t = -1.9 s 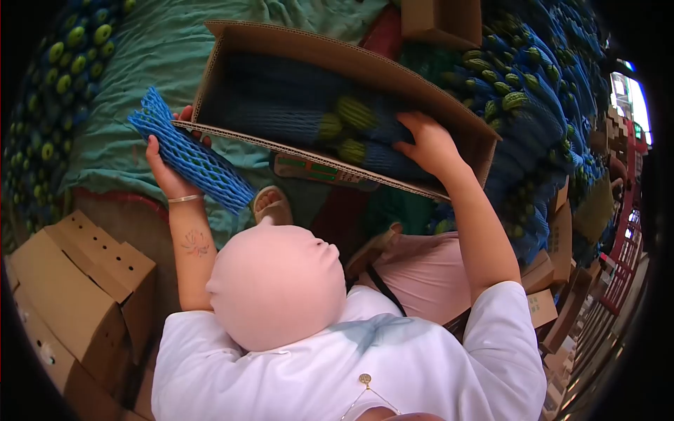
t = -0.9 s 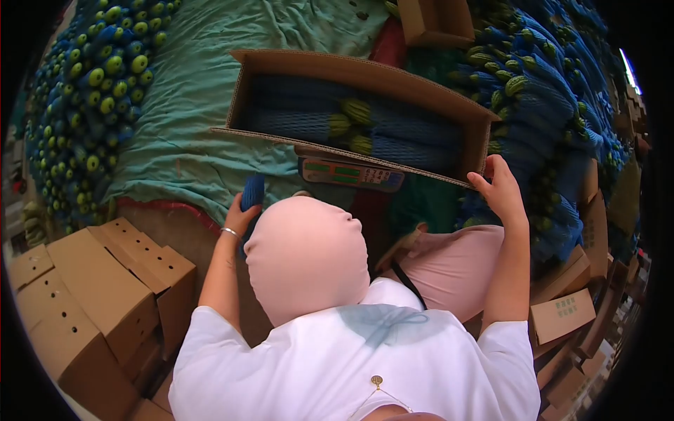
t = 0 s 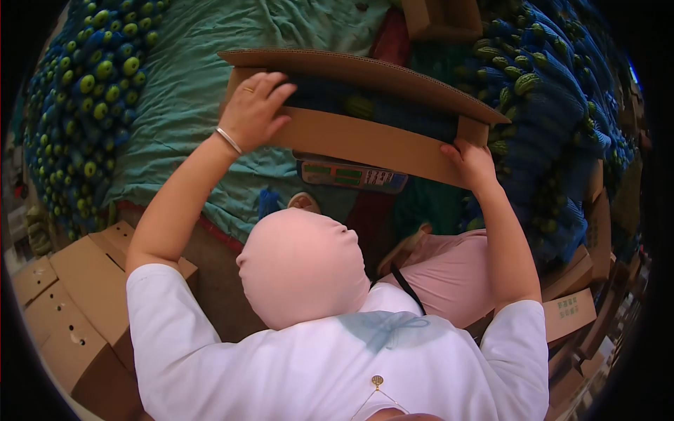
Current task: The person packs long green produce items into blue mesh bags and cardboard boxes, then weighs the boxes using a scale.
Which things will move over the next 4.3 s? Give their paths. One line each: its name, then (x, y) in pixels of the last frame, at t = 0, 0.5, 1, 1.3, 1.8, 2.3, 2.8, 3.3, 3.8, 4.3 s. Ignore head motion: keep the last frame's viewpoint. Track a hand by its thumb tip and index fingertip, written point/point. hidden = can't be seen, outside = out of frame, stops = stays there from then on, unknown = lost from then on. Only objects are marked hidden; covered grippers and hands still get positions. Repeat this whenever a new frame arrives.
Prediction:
green gourd in blue mesh sleeve: (398, 114) (398, 114) hidden hidden hidden hidden (399, 120) (389, 122) (390, 126) (395, 134)
left hand: (285, 120)/(295, 85) (337, 161)/(352, 118) (335, 160)/(356, 117) (337, 160)/(357, 116) (339, 159)/(352, 103) (335, 164)/(337, 111) (330, 159)/(328, 143) (328, 160)/(327, 144) (317, 151)/(313, 131) (312, 140)/(300, 134)
right hand: (444, 145)/(458, 150) (413, 80)/(425, 56) (382, 139)/(397, 99) (369, 95)/(379, 70) (358, 98)/(372, 73) (374, 90)/(380, 64) (379, 129)/(382, 102) (342, 135)/(333, 111) (334, 131)/(336, 120) (384, 137)/(383, 136)

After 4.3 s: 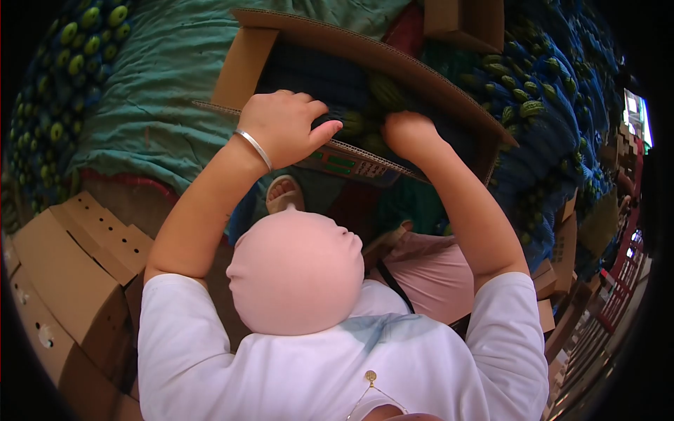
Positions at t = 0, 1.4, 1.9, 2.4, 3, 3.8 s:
green gourd in blue mesh sleeve: (309, 102) (309, 102) (309, 102) (285, 99) (291, 94) (299, 93)
green gourd in blue mesh sleeve: (402, 131) (407, 129) (419, 134) hidden hidden hidden
left hand: (335, 125)/(315, 115) (327, 136)/(314, 118) (326, 132)/(316, 114) (314, 134)/(304, 129) (322, 139)/(307, 131) (240, 97)/(240, 81)
right hand: (395, 133)/(392, 131) (374, 123)/(378, 109) (412, 126)/(410, 119) (329, 139)/(334, 109) (332, 121)/(331, 94) (326, 112)/(330, 85)

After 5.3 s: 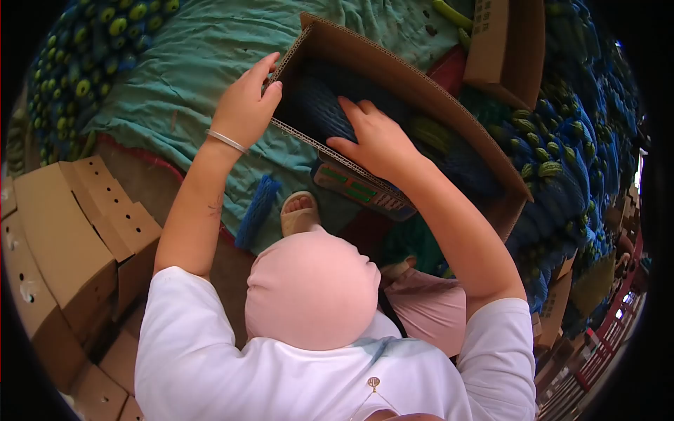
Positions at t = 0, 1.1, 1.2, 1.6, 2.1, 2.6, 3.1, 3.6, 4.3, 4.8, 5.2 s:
long cardboard box with flaps: (395, 124) (395, 142) (395, 136) (388, 139) (390, 138) (389, 135) (388, 132) (392, 134) (398, 133) (395, 133) (391, 132)
green gourd in blue mesh sleeve: (332, 114) (376, 142) (376, 142) (376, 142) (376, 142) (362, 118) (363, 134) stops
green gourd in blue mesh sleeve: hidden (471, 186) (471, 186) (471, 186) (471, 186) (457, 180) (446, 175) (445, 179) (454, 184) (451, 181) (448, 179)
left hand: (276, 81)/(277, 59) (316, 157)/(302, 121) (325, 145)/(305, 121) (366, 180)/(407, 147) (369, 191)/(387, 178) (366, 187)/(387, 181) (367, 189)/(386, 182) (365, 183)/(386, 181) (363, 184)/(387, 183) (371, 187)/(389, 180) (371, 193)/(387, 178)
right hand: (336, 146)/(346, 101) (464, 252)/(480, 220) (466, 240)/(480, 220) (478, 205)/(483, 209) (452, 192)/(453, 178) (396, 141)/(397, 116) (430, 173)/(436, 154) (450, 184)/(446, 181) (462, 186)/(459, 187) (448, 188)/(448, 171) (426, 181)/(436, 171)

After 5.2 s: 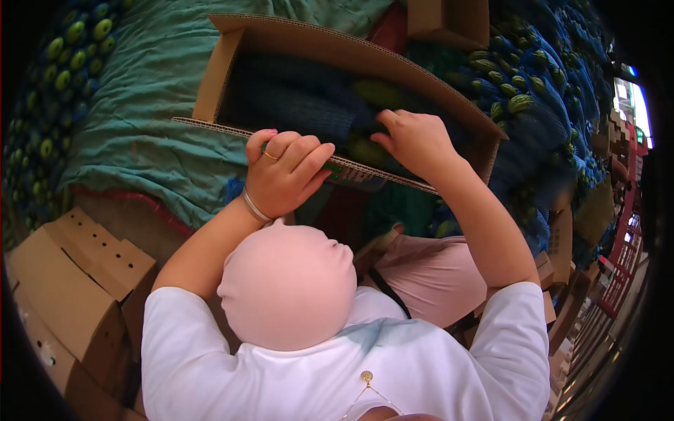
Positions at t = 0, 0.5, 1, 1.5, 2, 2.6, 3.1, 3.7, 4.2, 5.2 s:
long cardboard box with flaps: (343, 103) (352, 109) (352, 109) (352, 109) (352, 109) (352, 109) (352, 109) (354, 110) (354, 110) (376, 116)
green gourd in blue mesh sleeve: (297, 113) (297, 113) (322, 111) (330, 100) (325, 107) (330, 107) (323, 106) stops
green gourd in blue mesh sleeve: (405, 135) (413, 134) (412, 133) (422, 138) (416, 134) (414, 136) (432, 142) hidden hidden hidden
left hand: (322, 169)/(330, 149) (319, 118)/(332, 99) (305, 120)/(324, 97) (323, 114)/(333, 88) (315, 123)/(328, 100) (320, 120)/(324, 102) (328, 107)/(321, 89) (271, 100)/(257, 80) (329, 153)/(356, 106) (239, 74)/(203, 35)
right hand: (382, 142)/(391, 129) (436, 130)/(432, 124) (397, 130)/(394, 123) (419, 150)/(418, 133) (408, 139)/(397, 121) (396, 140)/(397, 122) (424, 146)/(422, 136) (453, 172)/(462, 165) (407, 101)/(426, 72) (473, 148)/(512, 119)

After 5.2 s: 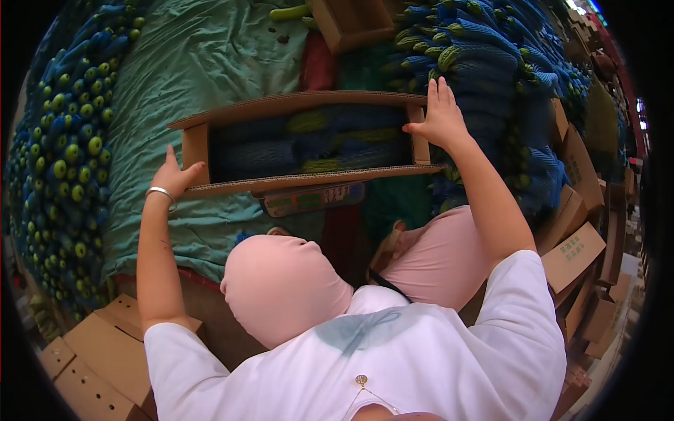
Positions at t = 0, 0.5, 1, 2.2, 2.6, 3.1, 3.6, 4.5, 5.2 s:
long cardboard box with flaps: (311, 143) (318, 139) (558, 256) (521, 349) (497, 366) (468, 373) (492, 376) hidden hidden
long open cardboard box with green print: hidden hidden hidden (551, 321) (551, 321) (551, 321) (551, 321) (579, 245) (311, 154)
left hand: (198, 158)/(167, 139) (170, 162)/(169, 160) outside (512, 297)/(509, 290) (478, 340)/(481, 333) (558, 284)/(559, 264) (237, 153)/(238, 136) (195, 253)/(187, 247) (233, 259)/(221, 245)
right hand: (410, 125)/(432, 78) (438, 140)/(441, 141) (569, 302)/(567, 303) (511, 345)/(509, 343) (469, 319)/(469, 313) (457, 346)/(455, 344) (508, 287)/(514, 283) (553, 273)/(557, 267) (406, 172)/(405, 161)

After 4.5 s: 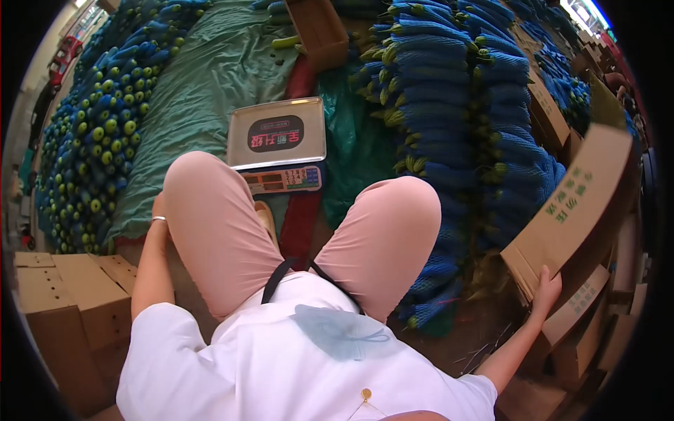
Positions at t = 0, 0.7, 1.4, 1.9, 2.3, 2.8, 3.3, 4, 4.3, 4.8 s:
green gourd in blue mesh sleeve: hidden (202, 233) (206, 225) (243, 84) (324, 134) (330, 133) (327, 127) hidden hidden hidden
long open cardboard box with green print: (571, 216) (256, 118) (268, 130) (280, 120) (287, 128) stops
bunch of green gourds in blue mesh: hidden hidden hidden hidden (415, 48) (421, 62) (452, 22) (296, 90) (323, 118) (322, 129)
left hand: (173, 198)/(169, 194) (191, 197)/(186, 182) (214, 246)/(209, 239) (236, 115)/(247, 92) (300, 149)/(313, 135) (298, 152)/(315, 136) (303, 144)/(319, 128) (255, 110)/(285, 72) (293, 131)/(317, 101) (301, 132)/(320, 118)
right hand: (546, 268)/(552, 262) (325, 131)/(327, 124) (342, 130)/(342, 125) (354, 133)/(339, 130) (413, 80)/(412, 66) (414, 72)/(407, 59) (439, 25)/(460, 5) (407, 58)/(406, 56) (434, 128)/(437, 126) (440, 189)/(452, 200)

